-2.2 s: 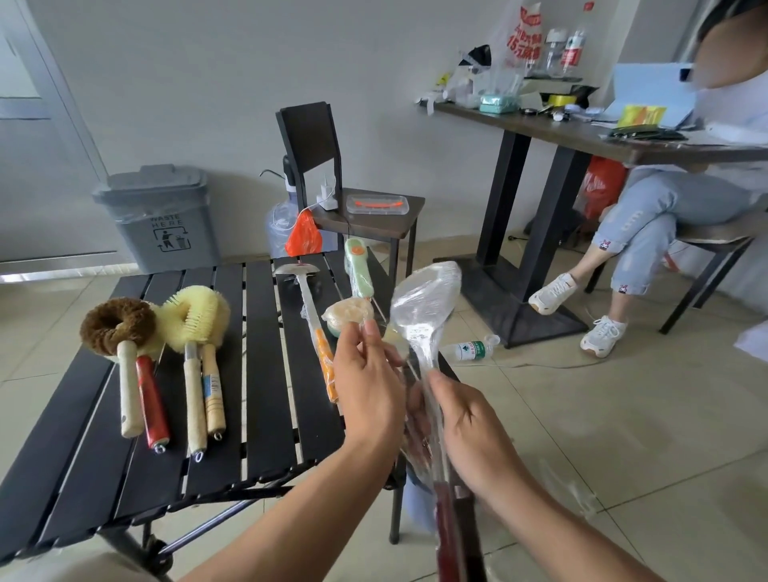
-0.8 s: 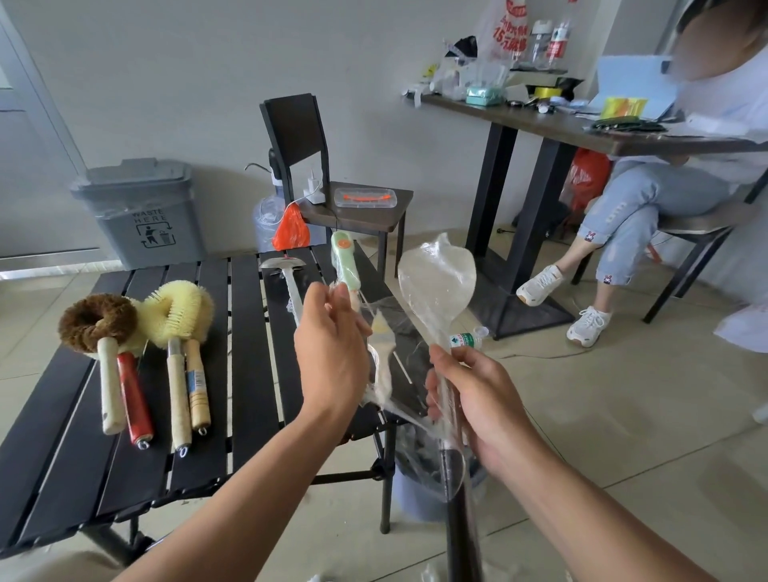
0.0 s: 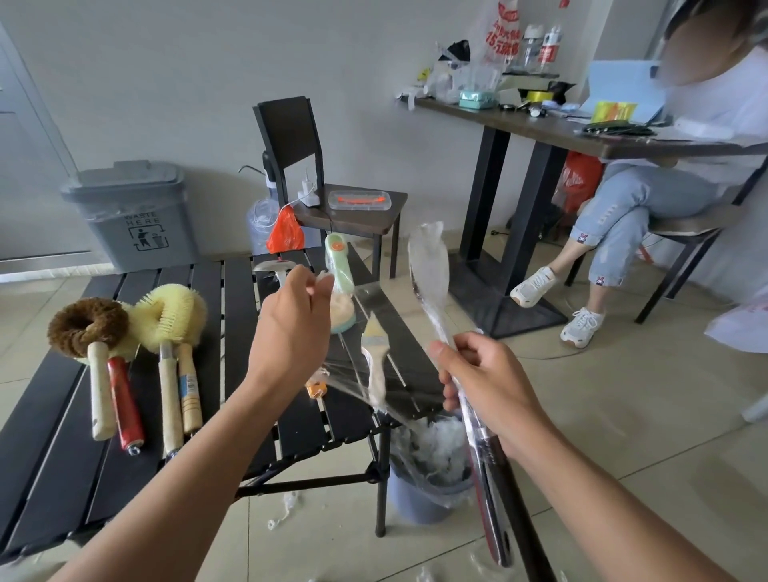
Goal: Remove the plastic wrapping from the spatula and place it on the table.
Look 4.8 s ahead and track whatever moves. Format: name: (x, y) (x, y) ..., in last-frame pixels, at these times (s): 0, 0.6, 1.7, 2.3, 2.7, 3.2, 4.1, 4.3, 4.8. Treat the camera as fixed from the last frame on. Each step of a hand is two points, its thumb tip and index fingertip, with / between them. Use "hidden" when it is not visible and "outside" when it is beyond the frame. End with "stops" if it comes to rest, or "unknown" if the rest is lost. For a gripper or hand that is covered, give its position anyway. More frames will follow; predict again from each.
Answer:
pair of steel spatulas with dark and red handles: (470, 408) (471, 410) (467, 389) (453, 414) (452, 412) (486, 391) (480, 385) (477, 386) (486, 379)
clear plastic wrap: (382, 360) (371, 363) (413, 359) (401, 355) (399, 347) (403, 340) (415, 330) (410, 329) (416, 331)
left hand: (321, 269)/(319, 296) (258, 268)/(277, 289) (386, 329)/(394, 347) (355, 295)/(363, 325) (340, 282)/(340, 321) (345, 278)/(340, 315) (382, 279)/(365, 330) (371, 279)/(384, 326) (372, 286)/(399, 316)
right hand: (431, 343)/(439, 361) (438, 346)/(434, 360) (440, 332)/(436, 344) (442, 338)/(425, 355) (420, 349)/(423, 359) (455, 336)/(450, 344) (435, 323)/(442, 321) (435, 324)/(444, 321) (448, 316)/(452, 319)

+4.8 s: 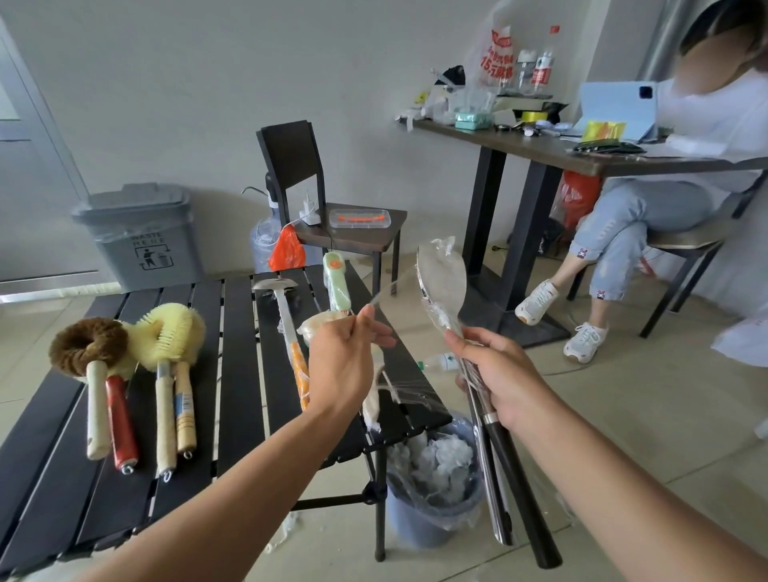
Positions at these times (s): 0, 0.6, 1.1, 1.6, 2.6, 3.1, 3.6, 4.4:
pair of steel spatulas with dark and red handles: (478, 396) (471, 405) (482, 411) (491, 398) (467, 413) (462, 415) (453, 424) (454, 428)
clear plastic wrap: (408, 348) (411, 347) (424, 330) (433, 314) (409, 322) (411, 323) (401, 328) (394, 327)
left hand: (364, 304)/(391, 333) (359, 311)/(372, 345) (435, 352)/(406, 387) (417, 319)/(390, 363) (374, 307)/(402, 329) (382, 296)/(385, 298) (369, 285)/(383, 312) (341, 294)/(359, 309)
right hand: (440, 333)/(444, 335) (456, 333)/(437, 337) (437, 337)/(439, 355) (455, 321)/(450, 333) (436, 337)/(438, 345) (431, 340)/(432, 349) (418, 353)/(423, 359) (417, 357)/(428, 361)

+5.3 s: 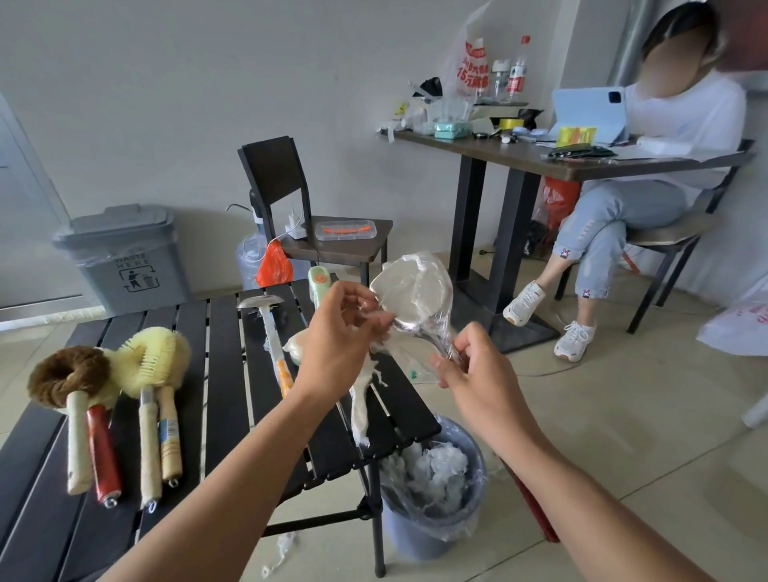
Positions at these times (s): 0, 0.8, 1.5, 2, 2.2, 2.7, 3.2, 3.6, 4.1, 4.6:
pair of steel spatulas with dark and red handles: (481, 398) (492, 392) (478, 391) (494, 393) (480, 393) (475, 405) (472, 410) (470, 420) stops
clear plastic wrap: (410, 322) (439, 312) (402, 319) (425, 328) (419, 330) (409, 333) (407, 339) (417, 327) (412, 326) (403, 331)
left hand: (386, 314)/(372, 303) (347, 305)/(348, 309) (370, 306)/(367, 314) (312, 291)/(320, 293) (347, 292)/(355, 297) (397, 320)/(384, 303) (374, 309)/(385, 329) (416, 314)/(406, 343) (382, 301)/(395, 337) (341, 313)/(366, 332)
right hand: (434, 354)/(454, 357) (457, 342)/(476, 347) (436, 352)/(456, 355) (454, 341)/(473, 349) (442, 346)/(462, 354) (431, 349)/(452, 358) (445, 341)/(426, 355) (425, 356)/(424, 359) (428, 349)/(430, 358) (428, 347)/(426, 357)

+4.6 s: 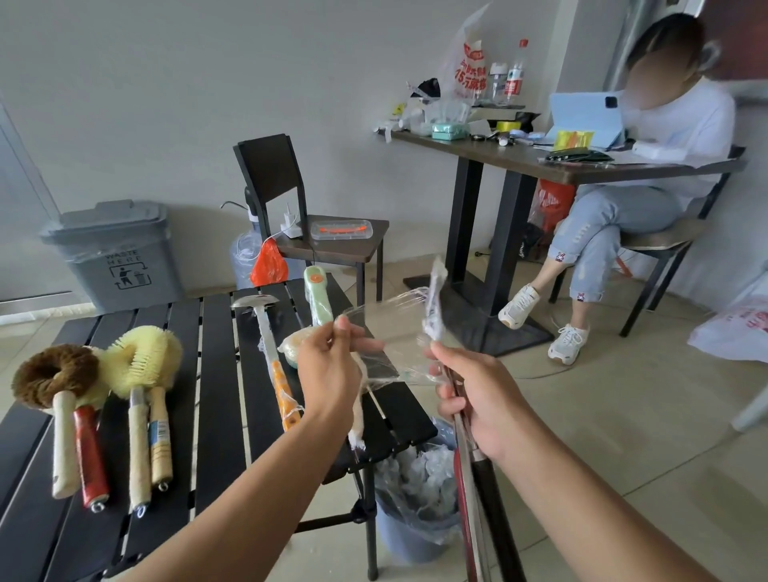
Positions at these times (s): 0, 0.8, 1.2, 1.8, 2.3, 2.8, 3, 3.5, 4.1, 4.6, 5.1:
pair of steel spatulas with dark and red handles: (464, 422) (499, 410) (476, 418) (477, 432) (475, 440) (473, 457) (460, 459) (454, 443) (476, 430) (478, 434) (471, 435)
clear plastic wrap: (400, 334) (400, 291) (383, 314) (364, 314) (345, 315) (347, 334) (350, 342) (361, 320) (351, 316) (352, 321) (344, 319)
left hand: (338, 315)/(363, 334) (295, 297)/(317, 319) (341, 306)/(342, 323) (335, 300)/(350, 325) (295, 301)/(312, 314) (359, 311)/(345, 334) (368, 324)/(354, 345) (345, 305)/(354, 315) (330, 280)/(327, 312) (348, 305)/(333, 334) (365, 315)/(364, 338)
right hand: (425, 350)/(423, 360) (472, 322)/(463, 338) (439, 346)/(429, 357) (443, 349)/(424, 371) (434, 355)/(424, 384) (409, 382)/(406, 395) (400, 395)/(407, 400) (413, 356)/(404, 377) (441, 345)/(431, 362) (431, 341)/(461, 379) (446, 343)/(429, 374)

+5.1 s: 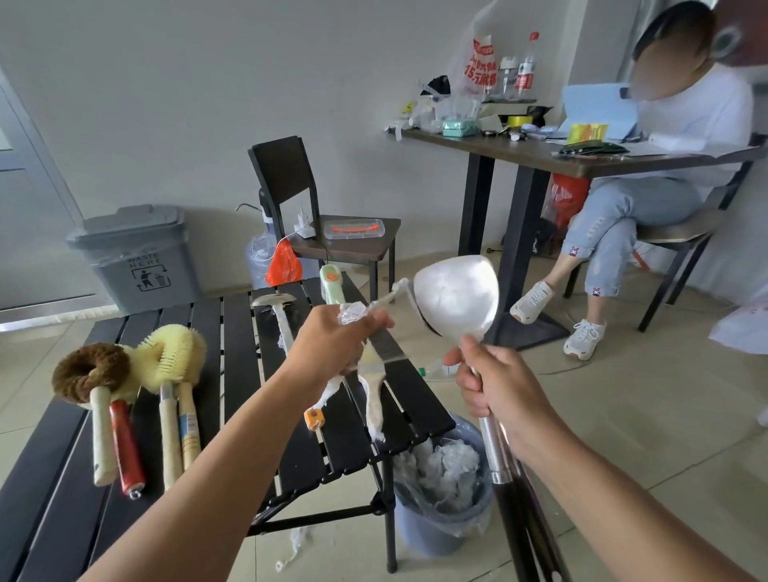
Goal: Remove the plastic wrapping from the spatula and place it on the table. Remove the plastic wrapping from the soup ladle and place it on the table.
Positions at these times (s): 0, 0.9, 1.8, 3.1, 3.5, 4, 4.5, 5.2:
pair of steel spatulas with dark and red handles: (490, 426) (488, 436) (510, 431) (552, 421) (400, 405) (254, 406) (227, 396) (211, 403)
clear plastic wrap: (364, 314) (369, 331) hidden hidden hidden hidden hidden hidden
left hand: (384, 310)/(383, 332) (350, 285)/(358, 312) (450, 323)/(459, 338) (445, 322)/(440, 332) (343, 345)/(340, 331) (186, 348)/(182, 324) (191, 338)/(185, 328) (231, 329)/(217, 315)
right hand: (464, 336)/(448, 367) (444, 360)/(440, 367) (487, 345)/(471, 349) (503, 341)/(492, 352) (360, 327)/(348, 341) (229, 370)/(220, 363) (219, 361)/(207, 362) (275, 353)/(272, 354)

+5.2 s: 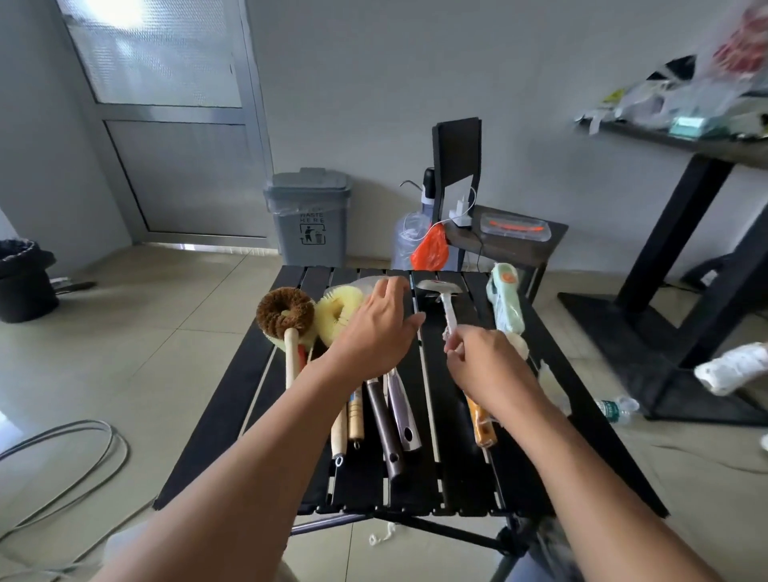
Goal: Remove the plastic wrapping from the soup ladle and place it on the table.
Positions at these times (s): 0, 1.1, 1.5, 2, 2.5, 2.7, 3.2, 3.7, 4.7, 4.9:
soup ladle with orange handle: (460, 354) (594, 381) (660, 402) (669, 427) (693, 454) (698, 449) (719, 440) (713, 447) (718, 460) (748, 469)
left hand: (421, 311)/(408, 292) (616, 365)/(595, 370) (655, 376)/(639, 389) (622, 398)/(662, 413) (710, 456)/(688, 460) (708, 455)/(700, 462) (713, 462)/(755, 476) (752, 490)/(758, 488) outside outside
right hand: (454, 348)/(449, 348) (628, 472)/(633, 458) (675, 456)/(703, 477) (733, 480)/(690, 479) (766, 490)/(722, 506) outside/(732, 499) outside outside/(754, 494) outside/(735, 493) outside

